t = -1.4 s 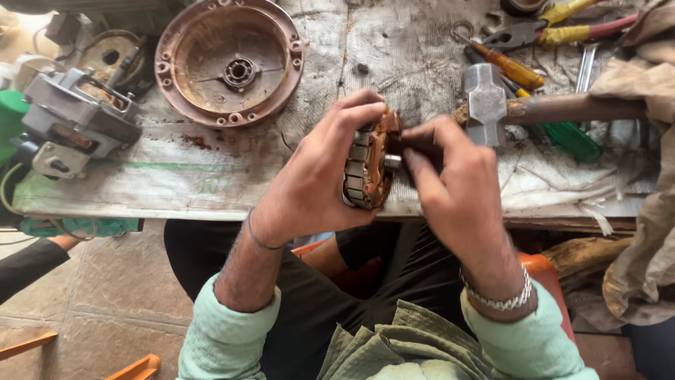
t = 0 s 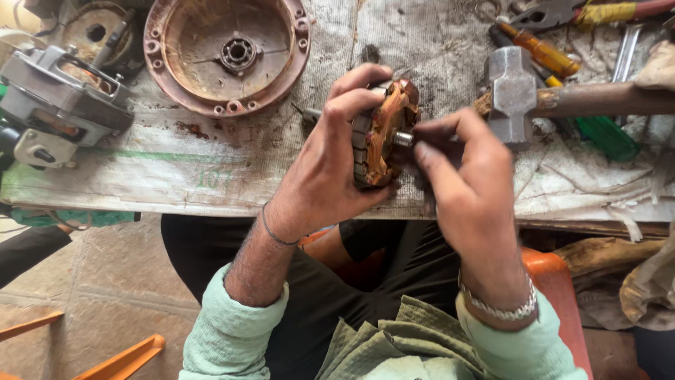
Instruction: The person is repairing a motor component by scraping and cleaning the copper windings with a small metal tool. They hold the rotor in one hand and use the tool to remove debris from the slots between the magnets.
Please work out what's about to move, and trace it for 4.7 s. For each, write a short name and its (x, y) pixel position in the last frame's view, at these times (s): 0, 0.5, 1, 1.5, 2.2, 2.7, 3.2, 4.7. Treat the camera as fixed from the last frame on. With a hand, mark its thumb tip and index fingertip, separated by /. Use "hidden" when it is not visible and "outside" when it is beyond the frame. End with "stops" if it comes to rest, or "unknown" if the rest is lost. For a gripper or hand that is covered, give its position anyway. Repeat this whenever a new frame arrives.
dark brown sandpaper piece: (435, 151) (437, 133) (439, 126) (438, 138) (404, 116) (438, 114) hidden (432, 137)
left hand: (399, 179)/(373, 104) (394, 186)/(383, 84) (395, 180)/(379, 80) (396, 175)/(384, 83) (396, 176)/(380, 88) (396, 174)/(383, 88) (396, 175)/(386, 86) (392, 170)/(380, 87)
right hand: (421, 142)/(419, 131) (425, 126)/(427, 118) (429, 118)/(432, 107) (422, 132)/(421, 122) (424, 116)/(416, 110) (429, 127)/(395, 116) (428, 102)/(404, 102) (415, 134)/(415, 128)

